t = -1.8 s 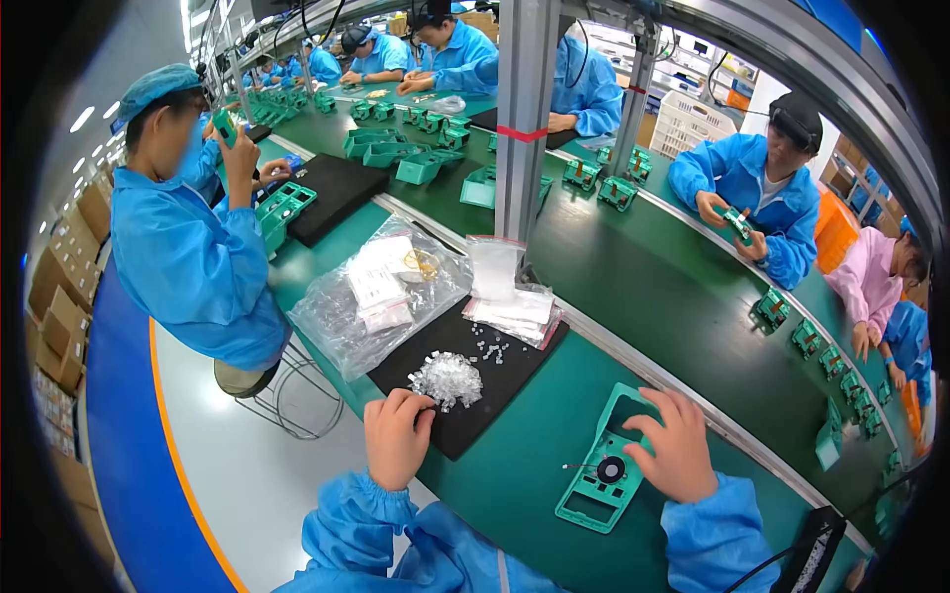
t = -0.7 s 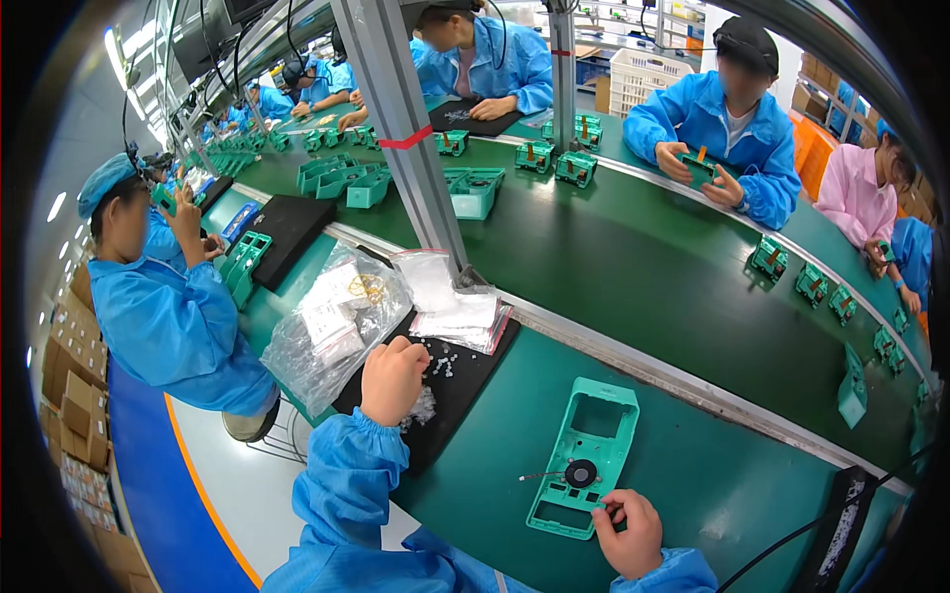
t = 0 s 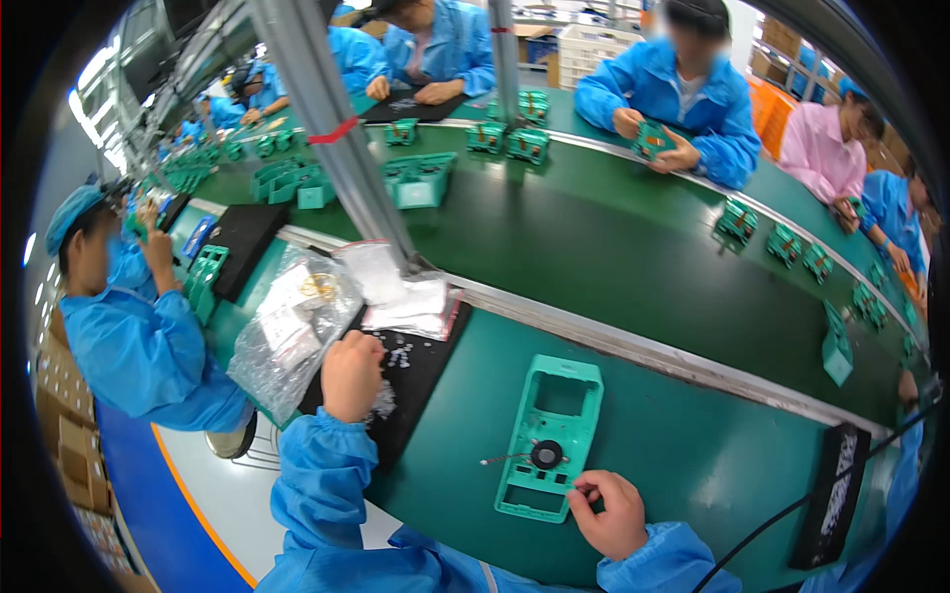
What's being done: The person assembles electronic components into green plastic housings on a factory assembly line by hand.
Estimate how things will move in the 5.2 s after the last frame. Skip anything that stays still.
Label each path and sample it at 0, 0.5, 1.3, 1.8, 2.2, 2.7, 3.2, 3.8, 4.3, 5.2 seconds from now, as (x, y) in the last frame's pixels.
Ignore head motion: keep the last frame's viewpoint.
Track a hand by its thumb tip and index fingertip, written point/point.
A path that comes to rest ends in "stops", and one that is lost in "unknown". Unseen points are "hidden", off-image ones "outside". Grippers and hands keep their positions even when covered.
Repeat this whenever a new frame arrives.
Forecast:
green plastic housing with speaker: (549, 439) (549, 439) (545, 428) (548, 431) (551, 431) (554, 431) (556, 431) (526, 427) (799, 325) (837, 359)
green plastic housing with speaker: hidden hidden hidden hidden hidden hidden hidden hidden (490, 182) (468, 186)
green plastic housing with speaker: hidden hidden hidden hidden hidden hidden hidden hidden (448, 185) (449, 210)
left hand: (373, 355)/(376, 356) (535, 492)/(544, 492) (529, 479)/(535, 476) (527, 481)/(534, 472) (530, 477)/(535, 471) (533, 480)/(538, 474) (536, 478)/(539, 472) (518, 467)/(525, 449) (518, 494)/(530, 482) (590, 520)/(603, 490)
right hand: (570, 496)/(581, 485) (578, 370)/(580, 352) (572, 368)/(572, 371) (573, 369)/(574, 371) (574, 368)/(575, 371) (574, 370)/(574, 373) (573, 369)/(573, 372) (494, 380)/(494, 380) (804, 341)/(801, 339) (460, 196)/(479, 195)

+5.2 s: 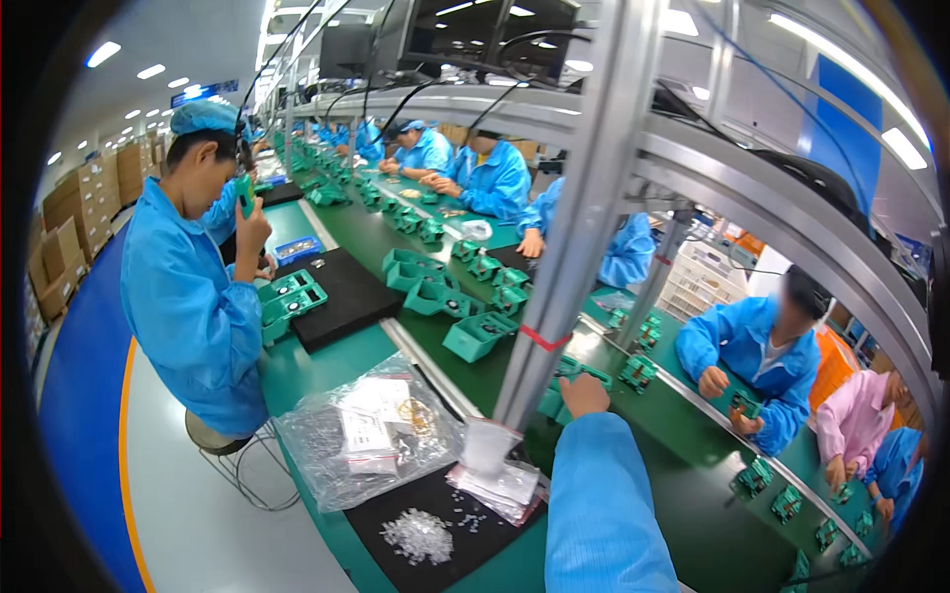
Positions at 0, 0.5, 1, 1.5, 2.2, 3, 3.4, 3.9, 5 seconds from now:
green plastic housing with speaker: (582, 385) (694, 482) outside outside outside outside outside outside (764, 559)
green plastic housing with speaker: (557, 397) (685, 514) outside outside stops
left hand: outside outside (409, 554)/(410, 549) outside outside outside outside outside (391, 549)/(394, 550)
right hand: (564, 383)/(578, 388) (724, 509)/(722, 497) outside outside outside outside outside outside outside

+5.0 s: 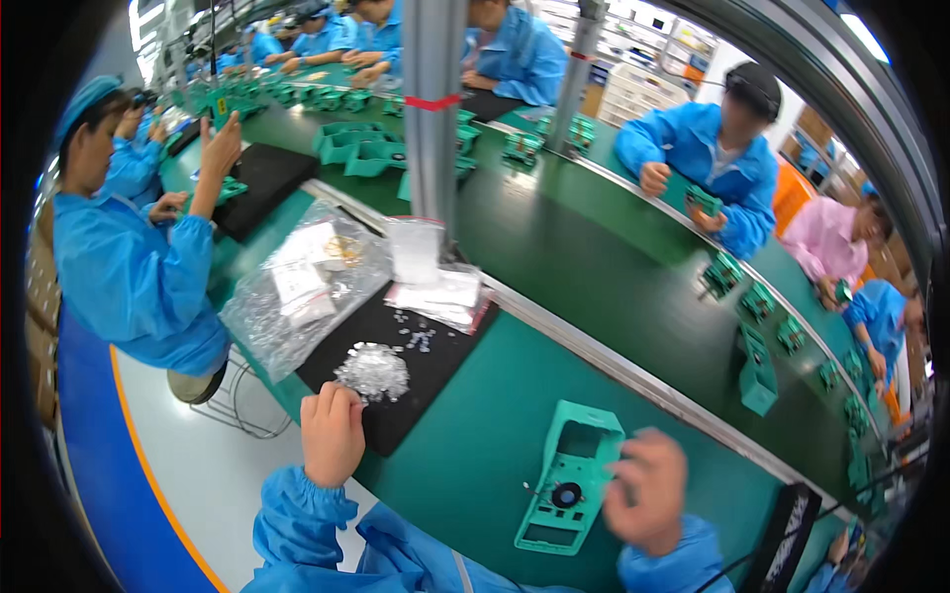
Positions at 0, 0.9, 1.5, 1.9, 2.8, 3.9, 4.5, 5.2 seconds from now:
green plastic housing with speaker: (570, 479) (570, 479) (570, 479) (584, 477) (584, 475) (715, 339) (743, 360) (743, 360)
green plastic housing with speaker: hidden hidden hidden hidden hidden (496, 194) (493, 214) (651, 266)
left hand: (366, 409)/(368, 407) (546, 526)/(546, 525) (557, 537)/(554, 533) (564, 565)/(577, 545) (563, 566)/(583, 545) (537, 546)/(556, 531) (552, 532)/(562, 532) (497, 505)/(507, 496)
right hand: (636, 479)/(643, 461) (557, 532)/(568, 525) (567, 536)/(573, 529) (617, 479)/(623, 477) (604, 451)/(603, 438) (705, 375)/(713, 366) (502, 203)/(505, 193) (668, 311)/(672, 305)

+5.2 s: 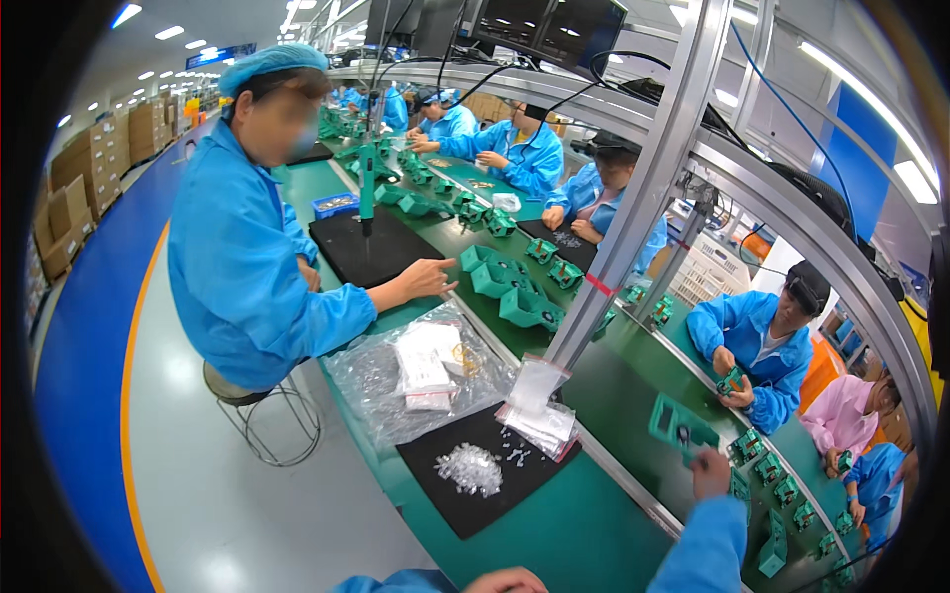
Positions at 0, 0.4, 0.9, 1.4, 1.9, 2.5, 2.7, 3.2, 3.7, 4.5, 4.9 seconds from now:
green plastic housing with speaker: (683, 430) (591, 579) (613, 555) (601, 567) (601, 567) (601, 567) (601, 567) (607, 581) (607, 581) (612, 559) (702, 482)
left hand: outside/(536, 589) (427, 467)/(431, 457) (434, 453)/(431, 452) outside outside outside outside outside outside outside outside
right hand: (686, 467)/(691, 462) (633, 579)/(625, 581) (651, 563)/(640, 559) outside outside outside outside (622, 570)/(629, 570) (619, 571)/(624, 575) (644, 530)/(637, 525) (718, 488)/(722, 492)

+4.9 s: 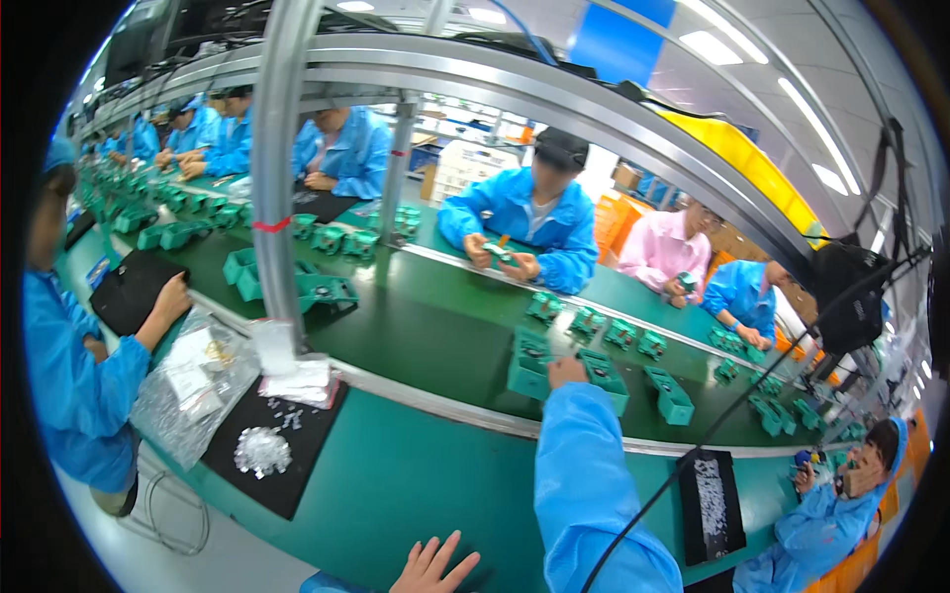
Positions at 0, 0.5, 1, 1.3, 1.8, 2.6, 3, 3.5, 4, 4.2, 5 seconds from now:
green plastic housing with speaker: (530, 363) (561, 373) stops
left hand: outside/(476, 555) (260, 481)/(245, 460) (244, 462)/(242, 461) (251, 455)/(249, 456) (270, 455)/(270, 454) (470, 498)/(487, 498) (464, 490)/(472, 492) (460, 467)/(469, 472) (418, 444)/(431, 448) (437, 462)/(437, 468) (455, 430)/(461, 432)
right hand: (550, 363)/(559, 365) (467, 573)/(459, 567) (454, 573)/(446, 566) (459, 574)/(450, 567) (455, 575)/(446, 566) (474, 502)/(476, 495) (475, 498)/(481, 494) (466, 467)/(470, 469) (418, 454)/(423, 442) (437, 460)/(442, 459) (477, 464)/(485, 464)

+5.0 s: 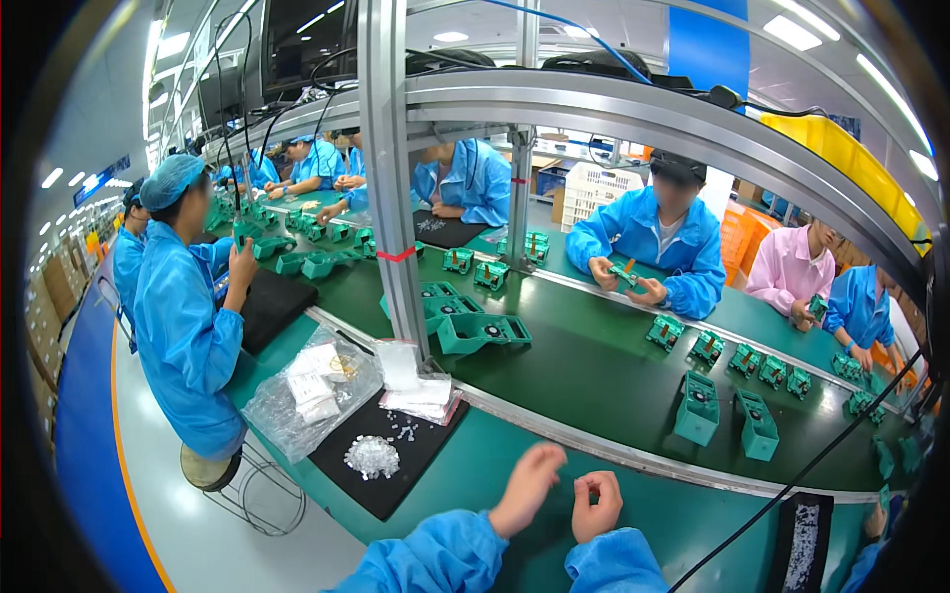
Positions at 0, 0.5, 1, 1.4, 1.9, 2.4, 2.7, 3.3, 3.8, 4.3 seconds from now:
green plastic housing with speaker: (442, 311) (413, 318) (518, 396) (526, 506) (522, 509) (511, 529) (510, 529) (512, 529) (517, 520) (522, 526)
green plastic housing with speaker: (433, 294) (434, 299) (534, 347) (591, 485) (621, 486) (652, 476) stops
left hand: (557, 449)/(563, 452) (439, 328)/(434, 319) (495, 351)/(509, 346) (546, 457)/(570, 455) (542, 588)/(546, 557) outside/(537, 581) stops
right hand: (574, 484)/(581, 486) (545, 483)/(549, 485) (608, 468)/(611, 475) (639, 471)/(640, 474) (624, 505)/(628, 504) (554, 527)/(560, 527) (556, 511)/(560, 508) (547, 512)/(551, 511) (539, 510)/(540, 494) (539, 521)/(548, 509)

